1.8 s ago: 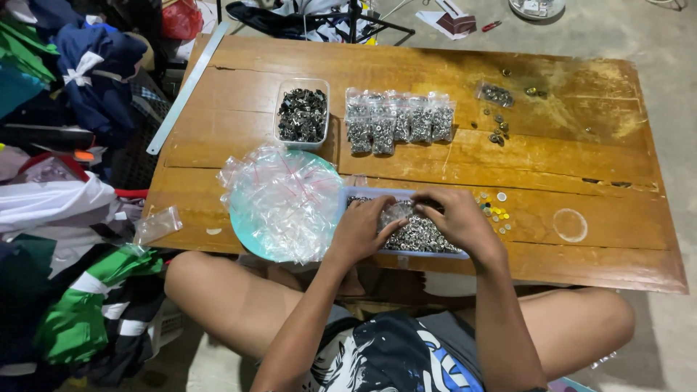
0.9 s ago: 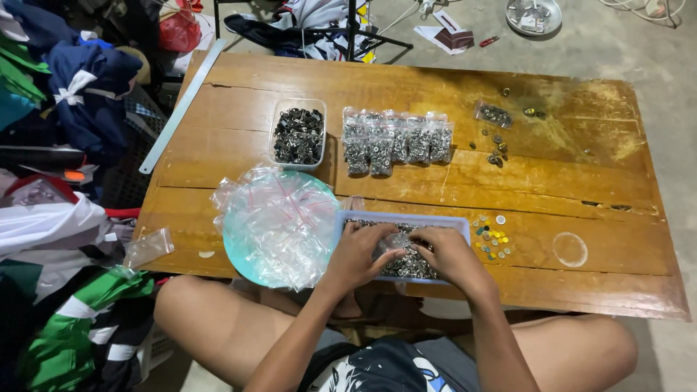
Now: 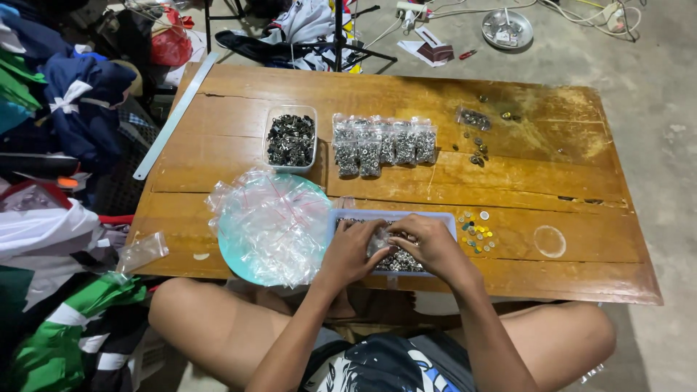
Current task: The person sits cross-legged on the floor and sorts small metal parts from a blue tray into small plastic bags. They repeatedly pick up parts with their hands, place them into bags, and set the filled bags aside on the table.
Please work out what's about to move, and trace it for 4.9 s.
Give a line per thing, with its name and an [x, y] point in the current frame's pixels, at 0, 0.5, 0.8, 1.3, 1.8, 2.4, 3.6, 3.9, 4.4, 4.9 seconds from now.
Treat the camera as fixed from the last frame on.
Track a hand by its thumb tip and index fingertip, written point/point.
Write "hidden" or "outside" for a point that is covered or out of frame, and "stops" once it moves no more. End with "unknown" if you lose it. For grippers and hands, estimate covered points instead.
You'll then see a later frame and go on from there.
left hand: [392, 249]/[387, 221] [388, 241]/[376, 214] [387, 239]/[374, 210] [390, 244]/[379, 218] [389, 248]/[382, 224] [388, 245]/[381, 223] [392, 253]/[388, 222] [388, 255]/[383, 226] [389, 251]/[388, 226] [391, 252]/[389, 229]
right hand: [391, 240]/[383, 230] [393, 253]/[396, 229] [388, 255]/[387, 251] [397, 244]/[393, 236] [401, 230]/[394, 225] [391, 233]/[381, 217] [398, 241]/[392, 227] stops

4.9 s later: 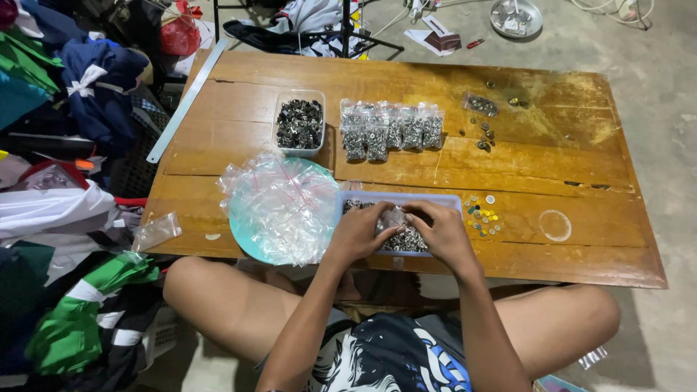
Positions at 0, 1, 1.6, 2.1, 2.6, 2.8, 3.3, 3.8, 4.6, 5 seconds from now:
right hand: [406, 217]/[400, 205] [406, 226]/[398, 219] [401, 208]/[396, 199] [406, 210]/[398, 201] [405, 210]/[397, 200] [412, 214]/[405, 204] [402, 237]/[402, 234] [412, 214]/[408, 205] [408, 219]/[401, 209] [409, 233]/[409, 218]

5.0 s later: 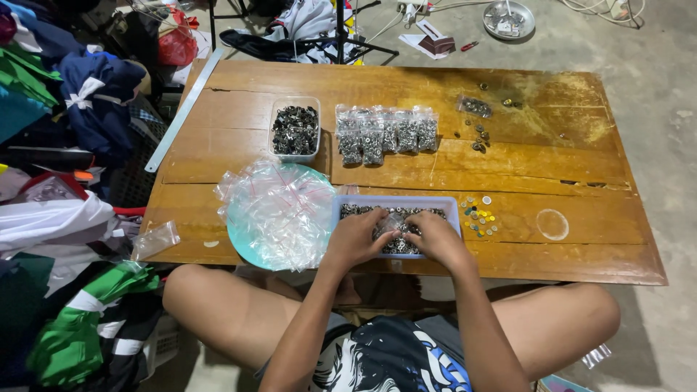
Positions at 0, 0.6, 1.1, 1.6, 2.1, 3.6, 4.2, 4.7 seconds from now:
right hand: [407, 237]/[407, 222] [412, 229]/[403, 218] [407, 220]/[395, 211] [408, 221]/[397, 207] [405, 211]/[402, 202] [399, 218]/[394, 212] [397, 220]/[394, 214] [403, 210]/[397, 201]

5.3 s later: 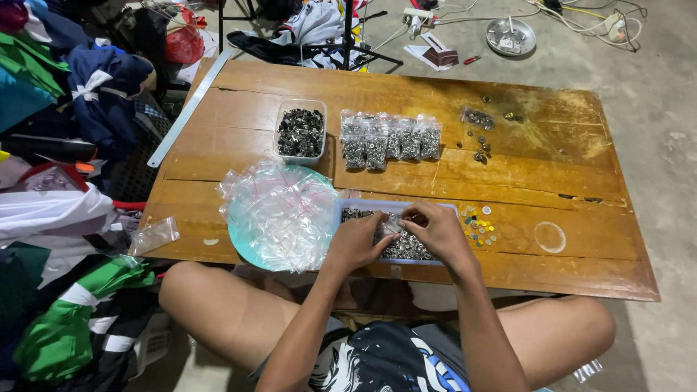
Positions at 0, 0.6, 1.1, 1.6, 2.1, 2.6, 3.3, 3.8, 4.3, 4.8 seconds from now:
small clear plastic bag: [389, 228] [389, 227] [388, 227] [388, 227] [390, 226] [389, 228] [387, 227] [388, 227] [372, 227] [378, 234]
right hand: [403, 225]/[400, 214] [398, 218]/[397, 212] [396, 224]/[399, 217] [395, 220]/[398, 216] [395, 210]/[398, 213] [394, 223]/[396, 213] [398, 225]/[395, 212] [401, 223]/[399, 211] [398, 228]/[400, 219] [395, 230]/[397, 222]

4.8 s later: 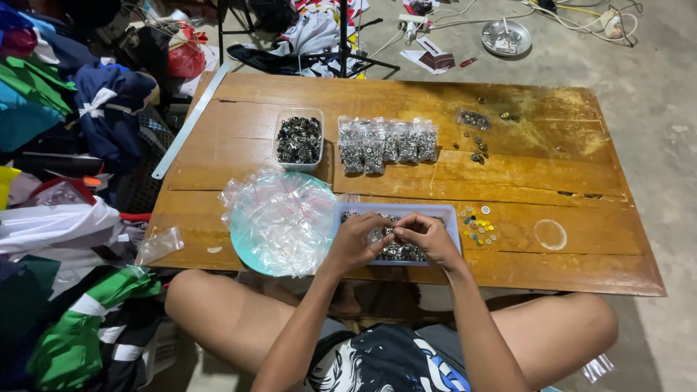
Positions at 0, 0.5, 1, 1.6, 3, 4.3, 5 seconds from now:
left hand: [394, 237]/[395, 226] [392, 238]/[394, 227] [394, 243]/[394, 235] [392, 242]/[391, 232] [387, 236]/[389, 227] [366, 236]/[381, 237] [377, 236]/[377, 234]
right hand: [393, 232]/[395, 225] [393, 233]/[394, 228] [389, 243]/[390, 235] [390, 235]/[388, 233] [385, 229]/[385, 224] [385, 236]/[383, 230] [381, 233]/[377, 228]

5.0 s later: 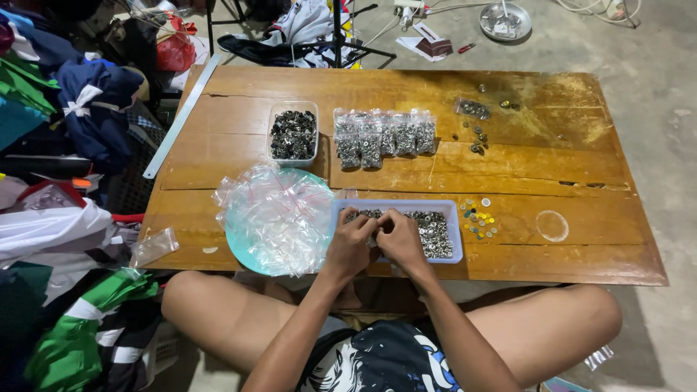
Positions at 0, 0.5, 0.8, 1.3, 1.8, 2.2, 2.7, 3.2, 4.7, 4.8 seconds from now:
small clear plastic bag: [372, 240] [369, 237] [360, 228] [361, 229] [362, 231] [364, 231] [373, 231] [376, 237] [371, 224] [371, 226]
left hand: [374, 234]/[374, 232] [379, 230]/[376, 228] [374, 222]/[377, 215] [377, 222]/[379, 218] [380, 223]/[380, 217] [383, 226]/[381, 220] [382, 225]/[386, 215] [382, 241]/[396, 204] [390, 229]/[383, 217] [395, 235]/[385, 213]
right hand: [378, 231]/[374, 226] [381, 226]/[376, 223] [380, 220]/[375, 208] [384, 219]/[378, 215] [382, 219]/[381, 218] [386, 218]/[385, 217] [384, 227]/[384, 218] [382, 233]/[375, 226] [400, 234]/[407, 218] [395, 242]/[398, 215]

